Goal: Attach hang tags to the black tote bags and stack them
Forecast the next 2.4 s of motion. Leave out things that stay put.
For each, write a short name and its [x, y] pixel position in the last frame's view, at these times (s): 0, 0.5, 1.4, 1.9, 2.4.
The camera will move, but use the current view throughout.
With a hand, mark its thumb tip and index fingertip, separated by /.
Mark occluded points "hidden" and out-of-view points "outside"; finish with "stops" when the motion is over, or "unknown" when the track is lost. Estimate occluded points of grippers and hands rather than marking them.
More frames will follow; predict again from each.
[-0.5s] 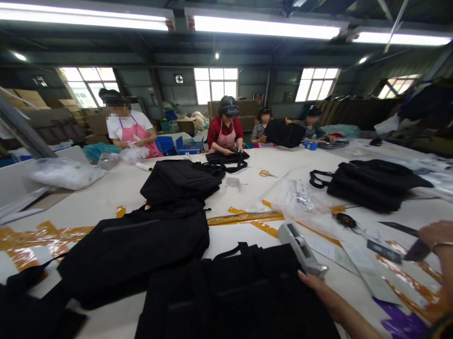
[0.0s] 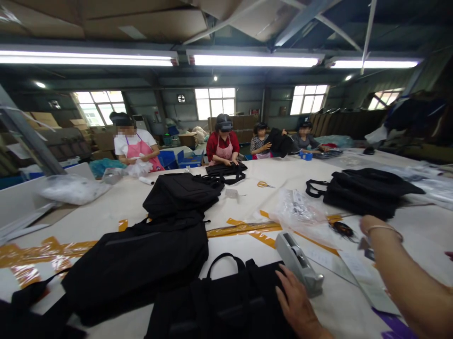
black tote bag: [226, 306] [225, 294] [226, 284] [224, 280] [226, 285]
right hand: [278, 289]/[275, 273] [243, 293]/[239, 267] [231, 270]/[241, 276] unknown

